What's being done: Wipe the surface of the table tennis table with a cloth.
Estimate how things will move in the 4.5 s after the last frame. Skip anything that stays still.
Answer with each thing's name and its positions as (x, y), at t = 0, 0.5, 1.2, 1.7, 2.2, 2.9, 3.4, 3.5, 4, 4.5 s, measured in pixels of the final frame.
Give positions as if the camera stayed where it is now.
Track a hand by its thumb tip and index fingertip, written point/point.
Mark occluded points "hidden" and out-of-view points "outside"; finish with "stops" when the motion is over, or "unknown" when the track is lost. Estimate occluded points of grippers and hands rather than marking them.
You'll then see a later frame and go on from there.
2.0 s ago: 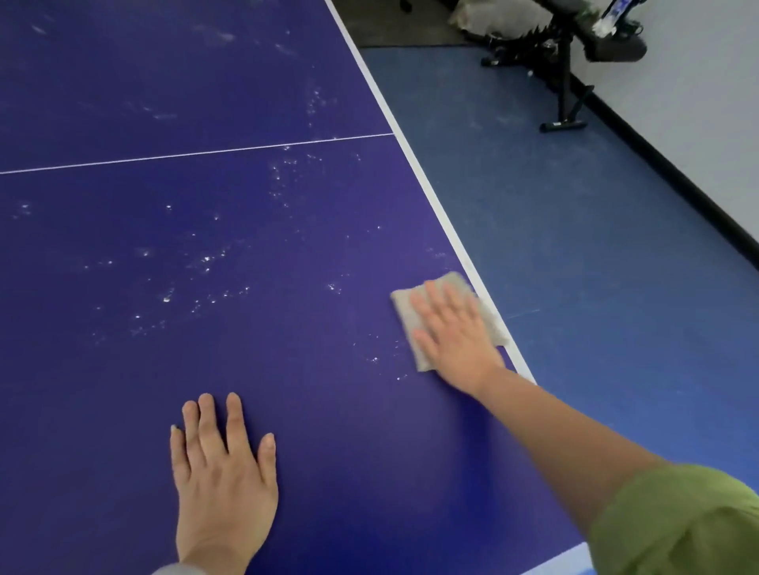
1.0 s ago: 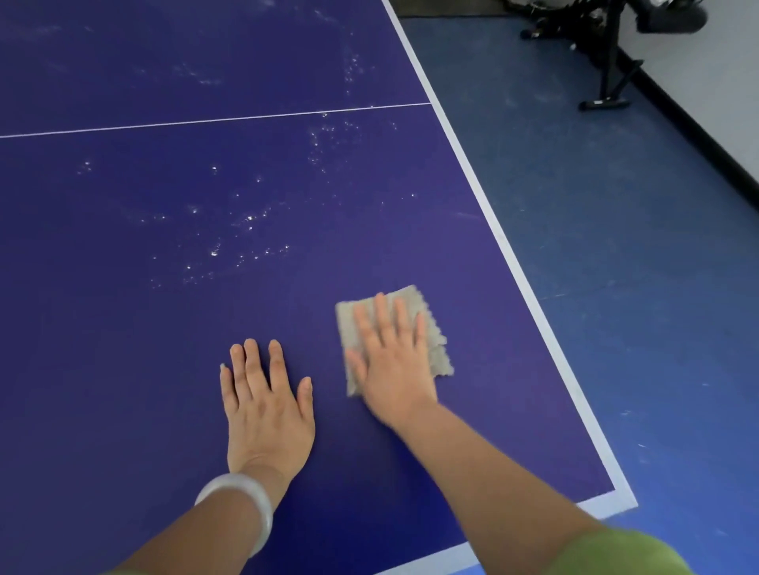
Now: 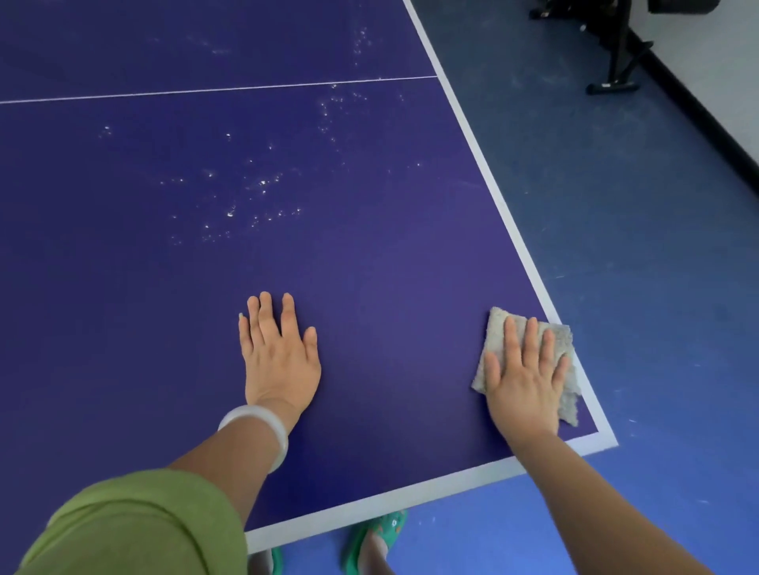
grey cleaning cloth: (528, 364) (505, 410) (473, 289) (438, 168) (442, 135) (380, 90) (413, 119) (405, 123) (438, 156) (367, 204)
left hand: (305, 329)/(281, 297) (288, 340)/(273, 304) (330, 269)/(310, 250) (335, 249)/(315, 237) (335, 248)/(315, 234) (336, 251)/(316, 232) (335, 248)/(317, 235) (335, 248)/(317, 234) (335, 247)/(315, 234) (292, 240)/(283, 213)
right hand: (496, 353)/(516, 325) (469, 417)/(475, 376) (442, 283)/(462, 255) (410, 163)/(424, 140) (417, 132)/(427, 111) (364, 84)/(371, 69) (389, 118)/(395, 97) (379, 121)/(390, 101) (411, 155)/(421, 133) (336, 208)/(349, 181)

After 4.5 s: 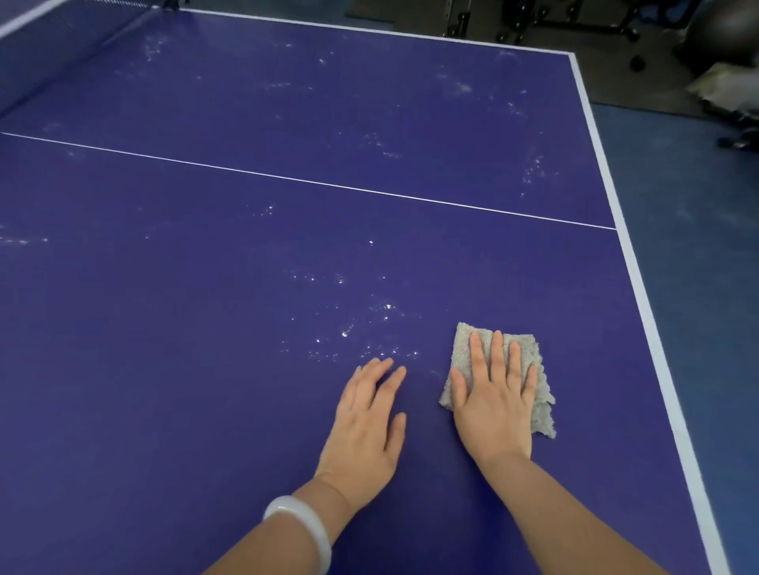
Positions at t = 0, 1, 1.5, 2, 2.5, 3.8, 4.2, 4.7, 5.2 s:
grey cleaning cloth: (498, 377) (468, 352) (435, 350) (353, 347) (408, 324) (259, 245) (275, 272) (339, 339) (399, 414)
left hand: (401, 409)/(401, 366) (221, 379)/(205, 350) (220, 381)/(205, 350) (219, 379)/(204, 348) (180, 325)/(172, 303) (186, 325)/(175, 303) (182, 326)/(174, 305) (185, 330)/(170, 298) (180, 334)/(170, 301)
right hand: (460, 371)/(482, 337) (433, 337)/(464, 317) (409, 344)/(431, 312) (322, 352)/(341, 317) (379, 319)/(406, 289) (225, 254)/(233, 226) (241, 271)/(263, 241) (308, 319)/(347, 300) (369, 387)/(417, 370)

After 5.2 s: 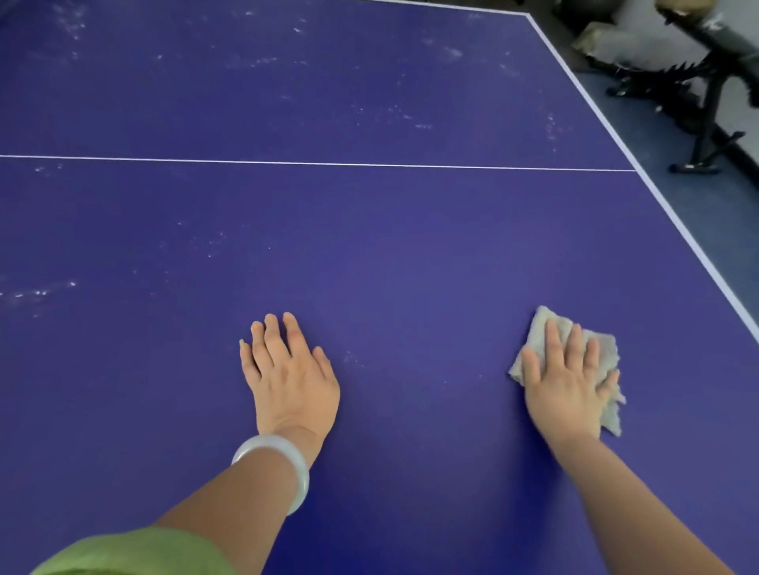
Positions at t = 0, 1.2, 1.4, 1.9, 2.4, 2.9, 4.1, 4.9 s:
grey cleaning cloth: (569, 368) (345, 373) (439, 329) (400, 322) (396, 381) (301, 472) (295, 514) (239, 380)
left hand: (313, 352)/(282, 321) (176, 460)/(154, 416) (177, 460)/(154, 416) (175, 459)/(154, 413) (161, 462)/(153, 412) (148, 464)/(152, 418) outside outside
right hand: (537, 351)/(559, 325) (316, 399)/(312, 350) (405, 322)/(427, 291) (368, 322)/(382, 286) (357, 389)/(373, 346) (254, 484)/(286, 421) (250, 491)/(306, 444) (201, 378)/(236, 331)

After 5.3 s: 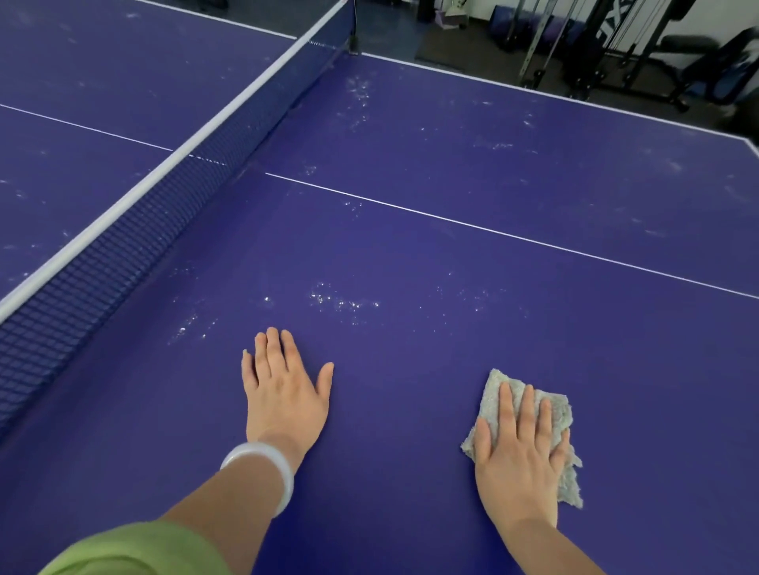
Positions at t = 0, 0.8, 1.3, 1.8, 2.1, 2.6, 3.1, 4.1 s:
grey cleaning cloth: (523, 435) (452, 332) (418, 319) (498, 332) (466, 355) (429, 348) (429, 347) (399, 277)
left hand: (325, 363)/(279, 332) (325, 362)/(281, 341) (324, 364)/(281, 340) (326, 362)/(281, 339) (326, 362)/(282, 335) (326, 364)/(282, 342) (207, 349)/(161, 337) (209, 350)/(150, 345)
right hand: (491, 421)/(518, 388) (433, 342)/(429, 309) (390, 323)/(393, 289) (471, 329)/(489, 302) (441, 371)/(436, 331) (400, 344)/(416, 314) (402, 345)/(419, 315) (369, 266)/(393, 247)

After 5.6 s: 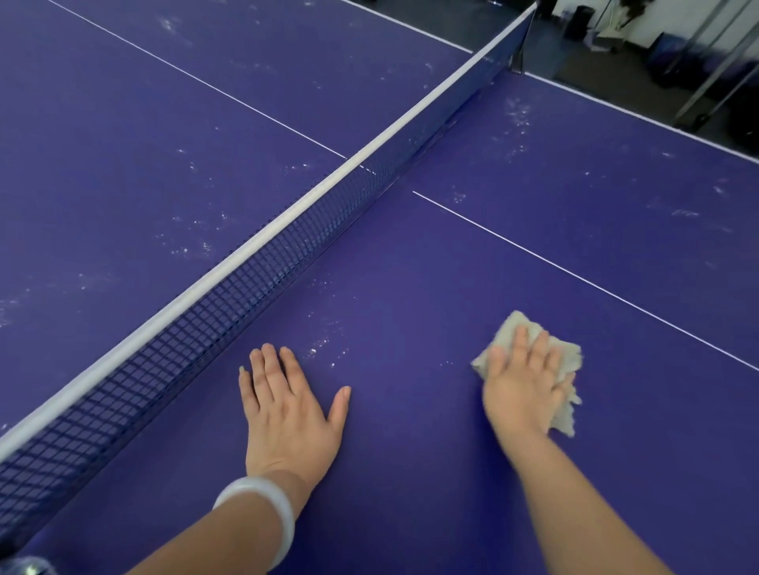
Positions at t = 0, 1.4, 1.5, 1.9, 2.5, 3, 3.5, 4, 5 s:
grey cleaning cloth: (529, 369) (422, 366) (425, 355) (416, 237) (332, 329) (368, 362) (408, 386) (500, 484) outside
left hand: (344, 386)/(281, 352) (270, 407)/(239, 360) (274, 408)/(243, 368) (274, 411)/(241, 370) (272, 409)/(241, 368) (270, 407)/(240, 364) (271, 412)/(241, 365) outside/(221, 506) outside/(227, 509)
right hand: (502, 351)/(529, 330) (389, 359)/(411, 324) (397, 341)/(423, 313) (397, 230)/(409, 216) (297, 341)/(304, 298) (328, 369)/(348, 323) (363, 380)/(394, 339) (454, 461)/(493, 425) outside

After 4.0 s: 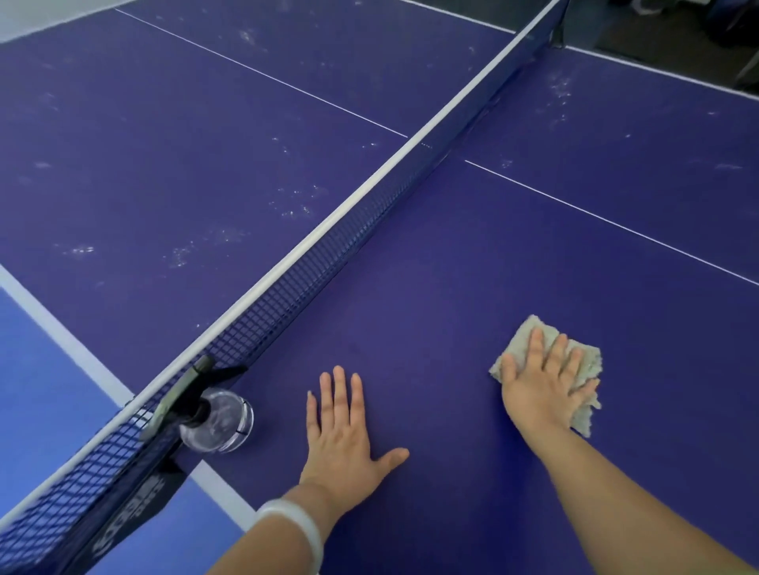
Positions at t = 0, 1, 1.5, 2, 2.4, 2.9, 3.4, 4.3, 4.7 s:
grey cleaning cloth: (549, 372) (596, 547) outside outside outside outside outside outside hidden
left hand: (406, 443)/(349, 372) (409, 473)/(353, 374) (404, 469)/(360, 379) outside/(481, 535) outside outside outside outside outside
right hand: (512, 356)/(543, 332) (550, 540)/(572, 493) outside outside outside outside outside outside unknown

